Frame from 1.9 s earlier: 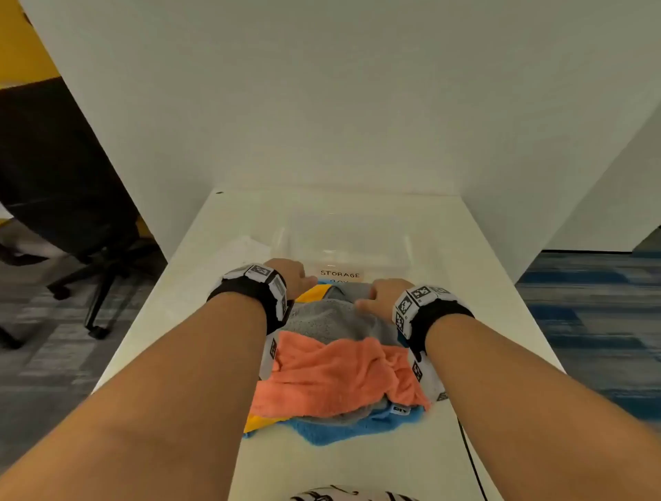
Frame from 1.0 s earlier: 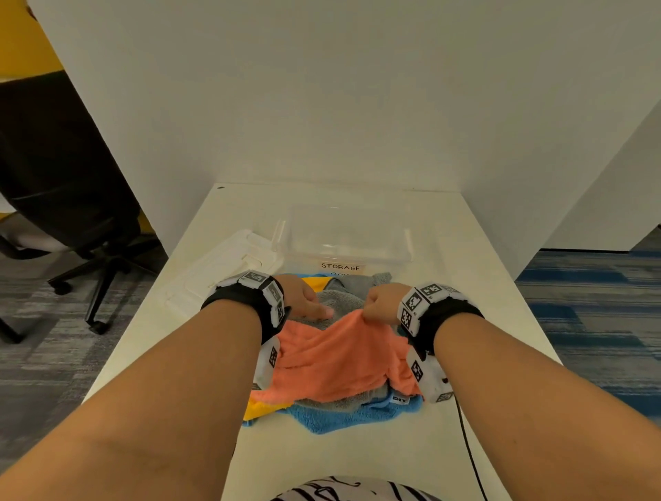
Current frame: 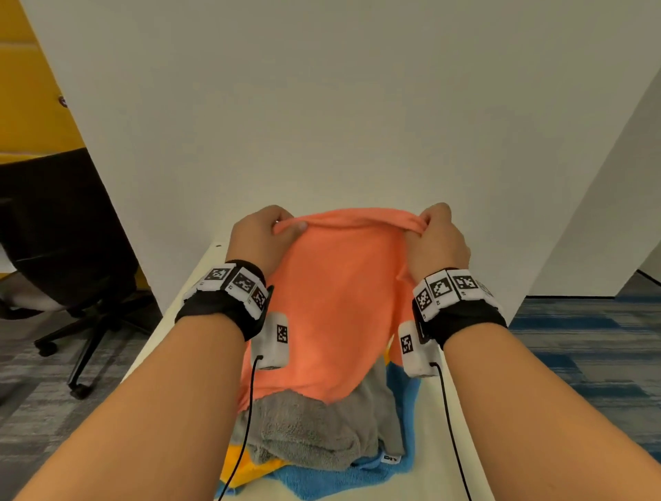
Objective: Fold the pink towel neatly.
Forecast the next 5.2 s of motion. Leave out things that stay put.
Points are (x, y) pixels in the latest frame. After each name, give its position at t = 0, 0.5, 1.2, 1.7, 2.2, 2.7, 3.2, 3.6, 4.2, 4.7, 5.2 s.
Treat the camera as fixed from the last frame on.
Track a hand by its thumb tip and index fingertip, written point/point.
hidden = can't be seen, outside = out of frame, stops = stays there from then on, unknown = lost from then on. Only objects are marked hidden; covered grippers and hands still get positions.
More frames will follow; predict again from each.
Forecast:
coral pink towel: (336, 302) (320, 325) (366, 305) (374, 288) (384, 315) (366, 292) (350, 301) (330, 295) (347, 295) (336, 276) (329, 249)
left hand: (300, 219)/(293, 225) (335, 236)/(341, 230) (350, 246)/(339, 250) (283, 206)/(276, 226) (360, 217)/(353, 208) (336, 208)/(337, 223) (376, 212)/(373, 205) (337, 184)/(343, 196) (327, 246)/(312, 236) (309, 157)/(341, 172) (289, 133)/(324, 141)
right hand: (425, 224)/(422, 221) (361, 258)/(373, 222) (421, 217)/(411, 225) (503, 197)/(494, 206) (414, 209)/(416, 207) (422, 205)/(426, 215) (367, 190)/(362, 199) (344, 233)/(356, 213) (444, 213)/(429, 211) (401, 245)/(416, 248) (367, 264)/(348, 295)

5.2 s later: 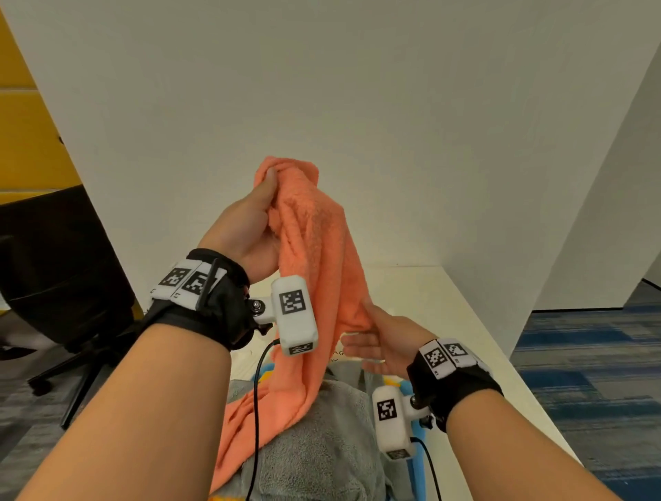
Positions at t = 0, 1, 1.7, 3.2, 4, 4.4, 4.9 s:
coral pink towel: (320, 289) (315, 251) (327, 299) (351, 303) (374, 305) (356, 318) (343, 261)
left hand: (275, 174)/(311, 179) (220, 123)/(274, 128) (218, 188)/(265, 201) (275, 232)/(274, 226) (282, 343)/(279, 340) (272, 268)/(270, 283) (238, 169)/(243, 180)
right hand: (362, 298)/(344, 331) (393, 225)/(367, 244) (368, 234)/(350, 241) (471, 201)/(458, 213) (442, 211)/(463, 165) (459, 225)/(478, 213) (459, 213)/(459, 181)

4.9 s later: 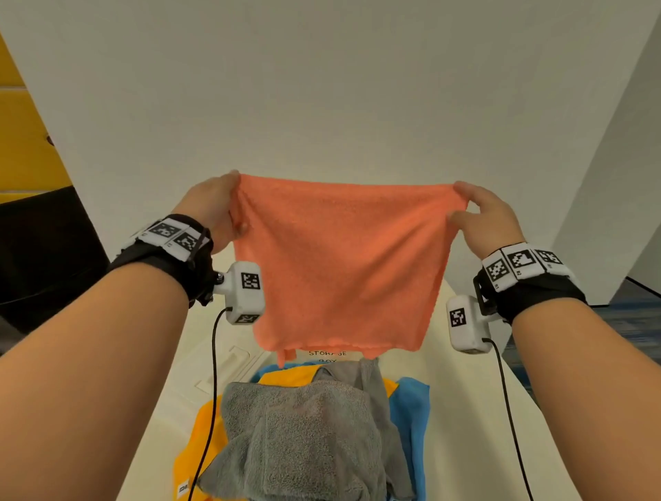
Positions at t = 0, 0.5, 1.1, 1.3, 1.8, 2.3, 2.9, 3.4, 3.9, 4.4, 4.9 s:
coral pink towel: (343, 263) (345, 262) (343, 270) (339, 271) (341, 269) (346, 261) (345, 291) (348, 322) (340, 310) (328, 291) (306, 275)
left hand: (239, 173)/(243, 183) (242, 182)/(250, 165) (243, 186)/(253, 167) (236, 180)/(247, 161) (232, 179)/(237, 162) (222, 174)/(226, 169) (250, 195)/(250, 199) (353, 213)/(345, 213) (354, 212)/(345, 204) (316, 191)/(326, 179) (286, 184)/(299, 176)
right hand: (457, 216)/(456, 185) (467, 199)/(475, 174) (472, 209)/(455, 194) (470, 199)/(464, 191) (480, 200)/(484, 180) (503, 191)/(500, 187) (459, 212)/(467, 228) (364, 219)/(373, 225) (377, 179)/(345, 207) (348, 248)/(350, 231) (339, 273)/(368, 285)

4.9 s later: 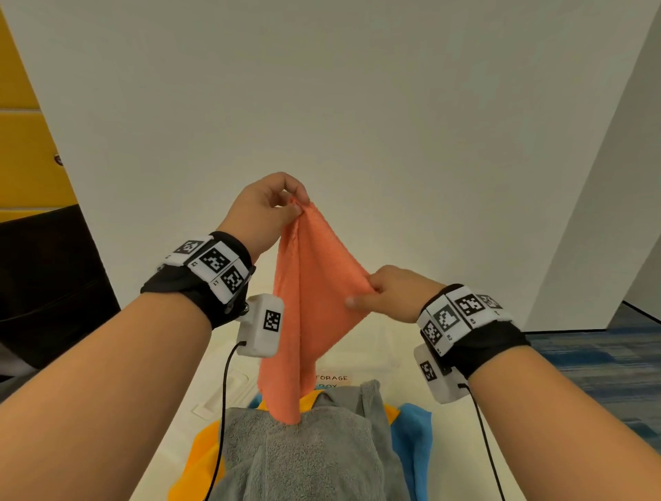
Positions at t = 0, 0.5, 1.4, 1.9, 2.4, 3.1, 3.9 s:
coral pink towel: (312, 300) (325, 316) (321, 313) (301, 317) (353, 319) (320, 321) (318, 316)
left hand: (294, 211)/(308, 205) (287, 211)/(309, 211) (281, 226)/(302, 222) (264, 217)/(300, 207) (264, 227)/(287, 226) (291, 218)/(298, 221) (252, 224)/(280, 222)
right hand: (344, 298)/(372, 310) (370, 282)/(376, 281) (389, 282)/(395, 294) (354, 330)/(365, 323) (377, 246)/(395, 250) (327, 289)/(342, 284) (367, 225)/(359, 225)

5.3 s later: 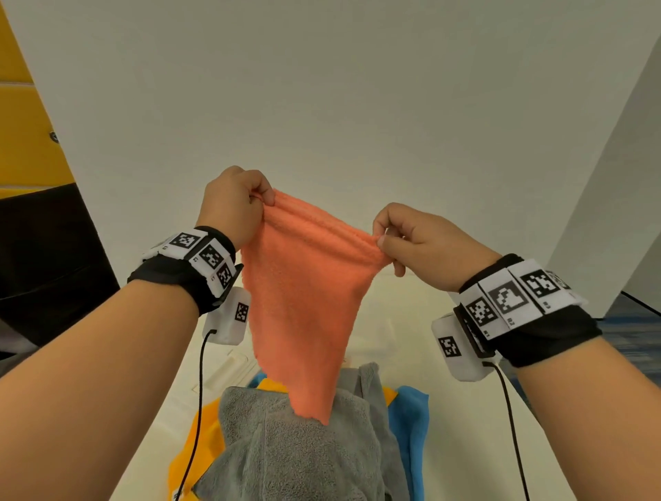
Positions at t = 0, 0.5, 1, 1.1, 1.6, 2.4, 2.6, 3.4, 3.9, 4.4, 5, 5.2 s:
coral pink towel: (308, 296) (303, 296) (331, 307) (318, 297) (304, 303) (326, 311) (309, 297) (340, 331) (317, 324) (316, 321) (313, 326) (314, 326)
left hand: (244, 197)/(269, 201) (284, 168)/(284, 182) (318, 227)/(301, 230) (309, 205)/(295, 223) (311, 189)/(287, 209) (293, 194)/(261, 221) (295, 185)/(271, 210) (300, 273)/(299, 270) (333, 214)/(339, 233) (335, 229)/(335, 234) (335, 229)/(335, 236) (343, 230)/(339, 232)
right hand: (381, 238)/(374, 241) (377, 229)/(371, 236) (415, 205)/(410, 206) (399, 212)/(395, 213) (376, 233)/(383, 240) (383, 221)/(383, 227) (393, 209)/(394, 218) (366, 222)/(363, 225) (352, 232)/(350, 234) (333, 293)/(344, 296) (350, 253)/(355, 245) (353, 246)/(352, 244)

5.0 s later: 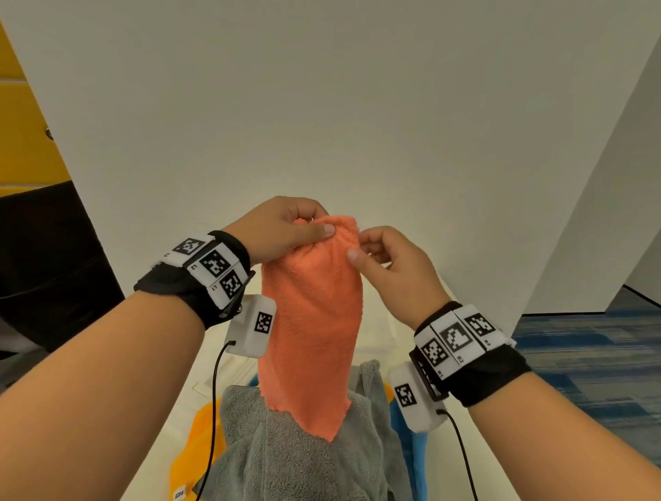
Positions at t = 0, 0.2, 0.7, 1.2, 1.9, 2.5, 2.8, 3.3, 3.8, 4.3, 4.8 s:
coral pink towel: (312, 325) (313, 325) (311, 319) (311, 325) (323, 306) (304, 295) (302, 305) (312, 294) (347, 257) (336, 334) (314, 329)
left hand: (334, 226)/(334, 232) (342, 227)/(338, 229) (332, 203)/(331, 207) (346, 217)/(344, 222) (316, 209)/(293, 217) (299, 209)/(303, 210) (319, 217)/(322, 215) (278, 199)/(285, 199) (264, 163)/(275, 166) (288, 183)/(297, 195) (317, 198)/(340, 198)
right hand: (350, 250)/(354, 242) (352, 243)/(352, 241) (345, 273)/(360, 288) (344, 238)/(347, 226) (391, 213)/(394, 216) (397, 216)/(391, 211) (321, 281)/(344, 236) (381, 224)/(363, 226) (420, 175)/(410, 176) (416, 205)/(411, 211) (362, 239)/(365, 222)

